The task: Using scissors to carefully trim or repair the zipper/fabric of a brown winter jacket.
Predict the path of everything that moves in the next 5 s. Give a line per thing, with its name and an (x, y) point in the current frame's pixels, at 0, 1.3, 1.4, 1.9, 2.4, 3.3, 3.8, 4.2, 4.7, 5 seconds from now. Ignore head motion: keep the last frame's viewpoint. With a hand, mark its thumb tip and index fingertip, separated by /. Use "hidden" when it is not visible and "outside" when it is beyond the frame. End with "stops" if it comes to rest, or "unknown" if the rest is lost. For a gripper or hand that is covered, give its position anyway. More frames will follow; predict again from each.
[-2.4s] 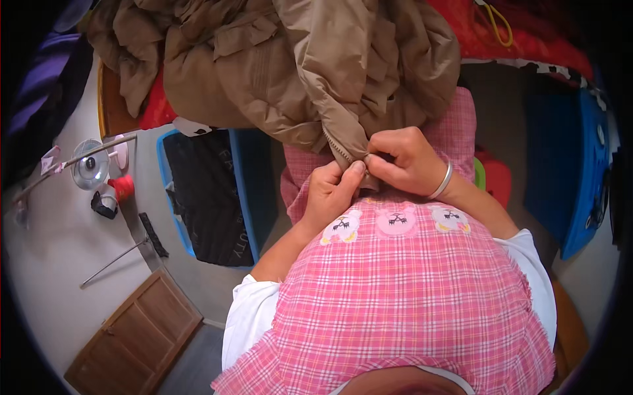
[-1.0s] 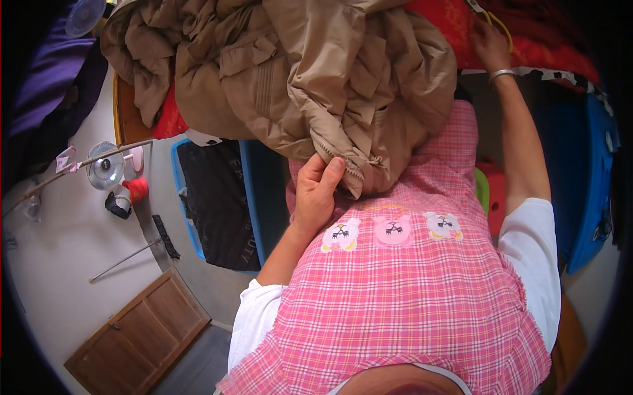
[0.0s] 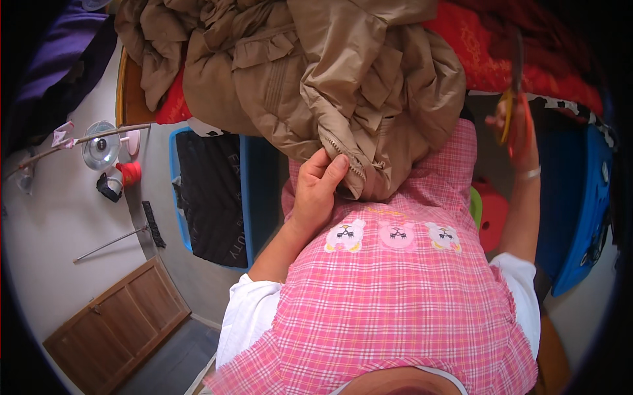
brown winter jacket: (307, 79) (312, 82) (312, 82) (312, 83) (313, 81) (314, 76) (313, 78) (315, 76) (314, 65) (315, 56)
scissors with red and yellow handles: (516, 97) (427, 193) (427, 193) (427, 195) (426, 193) (387, 154) (394, 132) (398, 130) (400, 151) (406, 158)
left hand: (340, 159)/(352, 147) (344, 163)/(357, 154) (343, 162)/(355, 156) (346, 168)/(357, 158) (348, 166)/(356, 165) (363, 171)/(373, 169) (354, 167)/(367, 166) (363, 168)/(357, 171) (349, 139)/(357, 132) (367, 121)/(373, 114)
right hand: (518, 104)/(506, 88) (416, 230)/(424, 178) (419, 230)/(426, 179) (417, 232)/(424, 181) (417, 229)/(425, 180) (378, 172)/(373, 137) (386, 165)/(372, 129) (386, 159)/(377, 123) (377, 175)/(383, 134) (371, 182)/(394, 129)

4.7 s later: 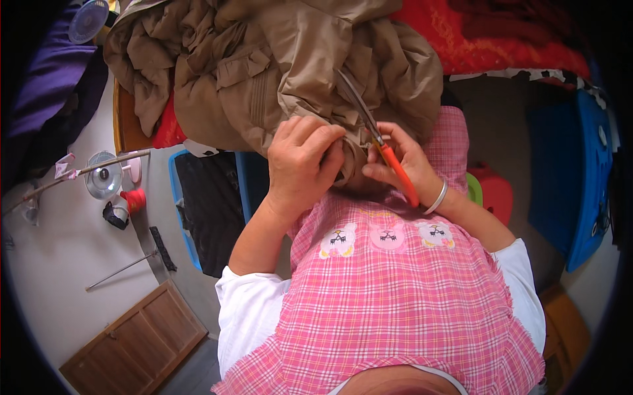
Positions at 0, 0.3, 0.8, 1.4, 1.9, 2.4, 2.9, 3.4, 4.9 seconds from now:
brown winter jacket: (289, 74) (288, 65) (291, 59) (289, 67) (308, 58) (324, 58) (309, 64) (304, 63) (332, 61)
scissors with red and yellow handles: (380, 143) (386, 149) (380, 149) (473, 32) (483, 122) (452, 68) (470, 124) (355, 13) (478, 164)
left hand: (331, 140)/(337, 132) (345, 120)/(349, 112) (332, 109)/(331, 104) (386, 166)/(388, 158) (406, 101)/(407, 103) (410, 130)/(405, 134) (417, 193)/(404, 200) (453, 137)/(454, 140) (453, 86)/(457, 85)
right hand: (365, 172)/(366, 131) (359, 180)/(376, 125) (352, 167)/(375, 122) (453, 49)/outside (468, 137)/(470, 93) (432, 72)/(440, 55) (457, 126)/(473, 108) (347, 28)/outside (503, 163)/(454, 156)

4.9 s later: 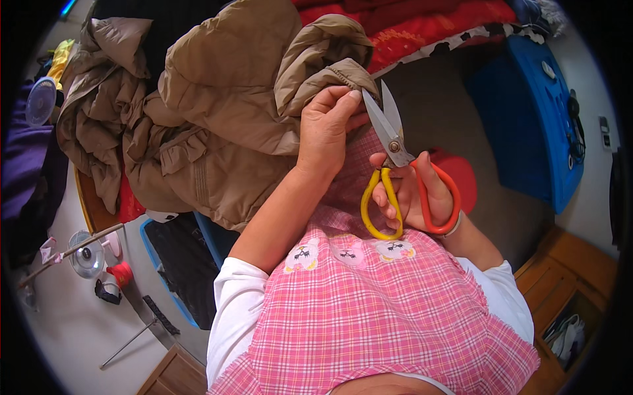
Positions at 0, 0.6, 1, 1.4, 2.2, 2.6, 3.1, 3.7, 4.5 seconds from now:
brown winter jacket: (232, 114) (240, 114) (245, 110) (229, 116) (223, 119) (222, 119) (223, 119) stops
scissors with red and yellow handles: (401, 160) (450, 126) (424, 147) (406, 106) (362, 91) (376, 97) (378, 88) (386, 159) (383, 158)
left hand: (353, 93)/(358, 90) (365, 99)/(367, 92) (373, 102)/(359, 79) (277, 53)/(270, 47) (344, 138)/(339, 137) (339, 126)/(341, 127) (336, 125)/(341, 128) (331, 93)/(334, 91) (334, 96)/(331, 93)
right hand: (428, 148)/(373, 161) (468, 131)/(427, 120) (405, 149)/(413, 134) (386, 128)/(386, 99) (343, 119)/(345, 82) (355, 125)/(359, 87) (364, 112)/(362, 83) (414, 156)/(365, 166) (409, 147)/(360, 169)

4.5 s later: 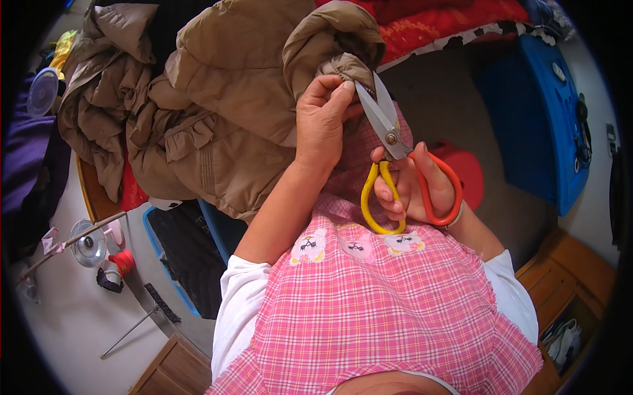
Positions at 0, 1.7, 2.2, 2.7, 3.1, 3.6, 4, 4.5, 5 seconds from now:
brown winter jacket: (235, 107) (233, 107) (231, 107) (227, 109) (227, 110) (221, 111) stops
scissors with red and yellow handles: (398, 149) (394, 154) (395, 156) (409, 161) (402, 165) (404, 163) (409, 154) (398, 164) (394, 119)
left hand: (348, 84)/(345, 80) (351, 86)/(353, 82) (349, 90)/(349, 90) (349, 91)/(343, 88) (344, 89)/(353, 88) (349, 99)/(343, 94) (344, 99)/(337, 95) (341, 102)/(343, 104) (361, 135)/(361, 137)
right hand: (424, 139)/(374, 159) (427, 141)/(372, 160) (421, 156)/(380, 157) (391, 176)/(403, 135) (433, 166)/(383, 163) (437, 165)/(389, 162) (397, 175)/(406, 130) (412, 170)/(383, 159) (405, 122)/(382, 114)

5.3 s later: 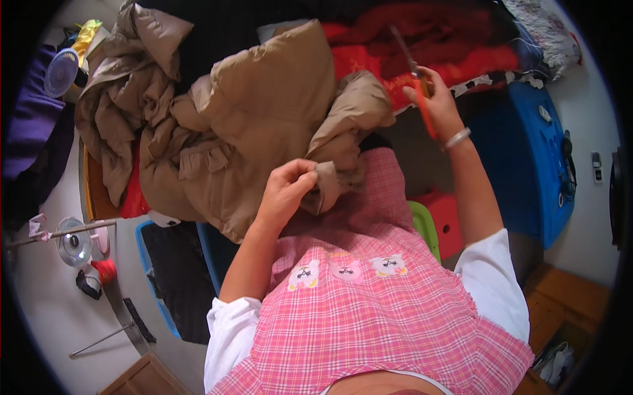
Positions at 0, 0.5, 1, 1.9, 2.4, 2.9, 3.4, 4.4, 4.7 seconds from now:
brown winter jacket: (247, 128) (247, 133) (253, 143) (254, 150) (252, 148) (249, 153) (251, 153) (257, 163) (261, 171)
scissors with red and yellow handles: (417, 79) (377, 65) (366, 79) stops
left hand: (315, 176)/(320, 173) (315, 183)/(317, 185) (331, 196)/(333, 199) (340, 208)/(338, 215) (335, 210)/(335, 207) (357, 214)/(358, 217) (348, 215)/(354, 223) (353, 263)/(355, 260) (356, 285)/(350, 286)
right hand: (410, 81)/(415, 69) (382, 70)/(385, 64) (341, 189)/(345, 198) (359, 204)/(366, 211) (361, 181)/(346, 183) (323, 157)/(326, 146) (356, 224)/(359, 215) (365, 275)/(368, 263) (367, 288)/(370, 289)

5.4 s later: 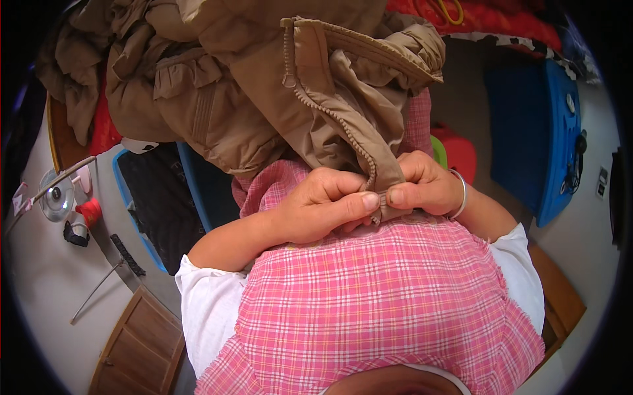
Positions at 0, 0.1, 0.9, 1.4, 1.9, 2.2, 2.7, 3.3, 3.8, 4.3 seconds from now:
brown winter jacket: (259, 79) (258, 81) (252, 80) (245, 68) (242, 48) (243, 51) (241, 56) (250, 48) (248, 51) (244, 48)
scissors with red and yellow handles: (445, 9) (445, 9) (445, 9) (445, 9) outside outside (471, 149) (474, 152) (463, 147) (458, 150)
left hand: (375, 200)/(367, 226) (376, 197)/(366, 219) (367, 197)/(364, 218) (375, 163)/(380, 184) (367, 157)/(374, 176) (365, 146)/(372, 164) (380, 100)/(391, 117) (396, 69)/(404, 85) (387, 72)/(397, 84) (378, 66)/(379, 83)
right hand: (389, 198)/(374, 208) (390, 186)/(372, 202) (384, 193)/(369, 200) (427, 63)/(422, 74) (428, 9)/outside (428, 8)/outside (502, 187)/(429, 136) (497, 145)/(429, 147) (479, 133)/(421, 152) (471, 134)/(411, 144)

